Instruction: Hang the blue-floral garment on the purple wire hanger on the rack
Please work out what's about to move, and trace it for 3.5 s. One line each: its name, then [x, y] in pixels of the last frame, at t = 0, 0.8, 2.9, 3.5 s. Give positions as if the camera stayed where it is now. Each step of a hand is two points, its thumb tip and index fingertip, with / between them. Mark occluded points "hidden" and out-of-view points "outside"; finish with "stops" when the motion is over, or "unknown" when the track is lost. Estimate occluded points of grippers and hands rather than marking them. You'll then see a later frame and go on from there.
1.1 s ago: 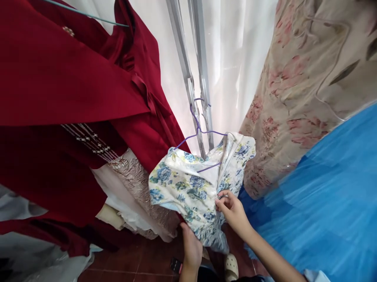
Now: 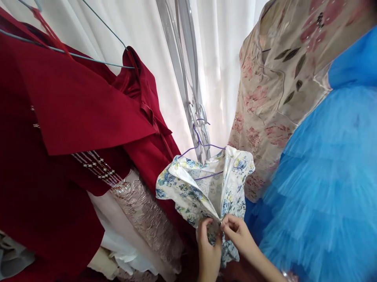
white garment with blue floral print: [209, 200] [215, 194] [239, 232] [232, 205]
left hand: [216, 231]/[211, 222] [226, 232]/[229, 234] [246, 210]/[249, 206] [199, 204]/[199, 206]
right hand: [221, 225]/[224, 232] [213, 167]/[214, 174] unknown

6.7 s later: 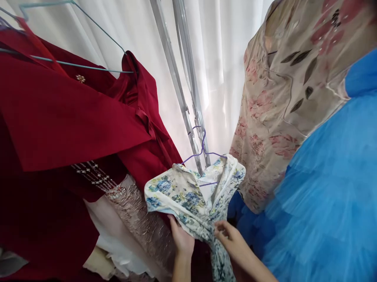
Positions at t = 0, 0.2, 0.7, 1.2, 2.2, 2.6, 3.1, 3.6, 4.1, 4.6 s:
white garment with blue floral print: [200, 208] [203, 204] [203, 207] [210, 201] [212, 207] [211, 202] [221, 201] [234, 201] [224, 243] [254, 247]
left hand: [172, 211]/[184, 201] [195, 218]/[187, 211] [188, 222]/[177, 218] [221, 230]/[223, 233] [202, 180]/[200, 170] [197, 170]/[199, 172] [160, 179]/[161, 177] [181, 204]/[180, 195] [218, 221]/[221, 224] unknown
right hand: [216, 230]/[213, 227] [213, 220]/[212, 219] [215, 226]/[219, 233] [220, 215]/[228, 228] [210, 178]/[214, 185] [209, 181]/[210, 186] [213, 214]/[217, 220] [226, 214]/[230, 222] [228, 222]/[227, 237] [255, 210]/[258, 217]

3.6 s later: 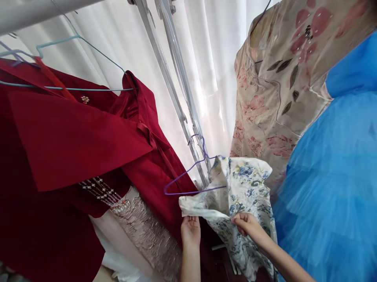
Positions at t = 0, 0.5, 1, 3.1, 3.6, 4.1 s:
white garment with blue floral print: [239, 205] [232, 251] [262, 252] [198, 243] [195, 229] [207, 217]
purple wire hanger: [204, 167] [204, 167] [204, 167] hidden hidden [194, 170]
left hand: [186, 212]/[185, 204] [224, 227]/[228, 231] unknown
right hand: [232, 219]/[237, 228] [234, 229]/[235, 244] [260, 213]/[263, 220] outside/[209, 232] [236, 268]/[225, 253] [221, 245]/[218, 237]

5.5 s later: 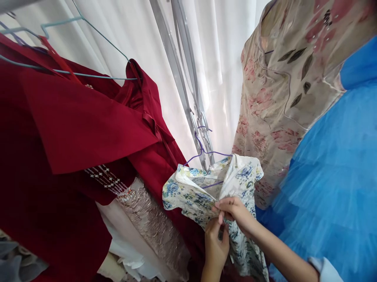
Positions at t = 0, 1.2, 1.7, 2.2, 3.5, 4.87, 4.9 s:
white garment with blue floral print: [218, 200] [215, 199] [216, 196] [244, 238] [218, 198] [198, 245] [199, 240]
left hand: [225, 226]/[228, 224] [195, 161]/[197, 163] unknown
right hand: [214, 202]/[212, 212] [204, 175]/[203, 185] [216, 214]/[218, 225] unknown

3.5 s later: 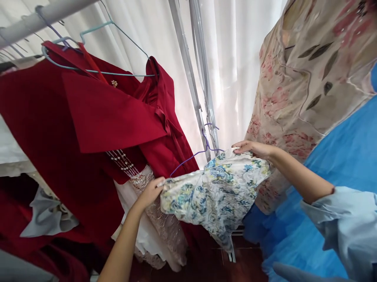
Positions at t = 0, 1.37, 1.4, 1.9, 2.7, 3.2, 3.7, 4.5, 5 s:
white garment with blue floral print: [218, 193] [192, 228] [194, 224] [207, 209] [216, 197] [212, 197] [216, 194] [217, 196] [219, 192]
purple wire hanger: [206, 153] hidden hidden hidden [215, 152] stops
right hand: [235, 153]/[235, 155] [203, 211]/[199, 196] [210, 211]/[206, 194] [239, 236]/[235, 241] [226, 216]/[228, 222] [223, 222]/[226, 230] [221, 209]/[226, 220] [226, 216]/[229, 224] [216, 157]/[218, 165]

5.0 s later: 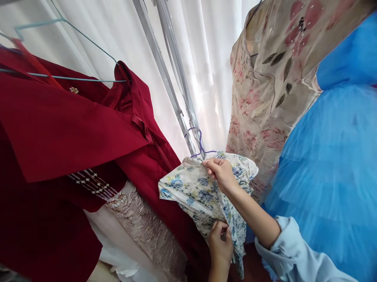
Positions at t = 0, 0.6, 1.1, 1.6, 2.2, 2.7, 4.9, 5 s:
white garment with blue floral print: [212, 197] [216, 200] [214, 194] [223, 201] [215, 201] [229, 216] [225, 261] [224, 258]
left hand: [228, 229]/[231, 232] [201, 171]/[202, 165] [160, 166]/[163, 168] [158, 183]/[158, 183] [149, 184]/[151, 184] [196, 201]/[197, 201] [178, 269]/[179, 260] [172, 265]/[174, 258]
right hand: [204, 162]/[207, 170] [208, 170]/[209, 175] [217, 193]/[219, 196] [226, 217]/[228, 219] [244, 244]/[245, 252] [260, 248]/[256, 253] [235, 216]/[237, 223] [237, 210]/[237, 217]

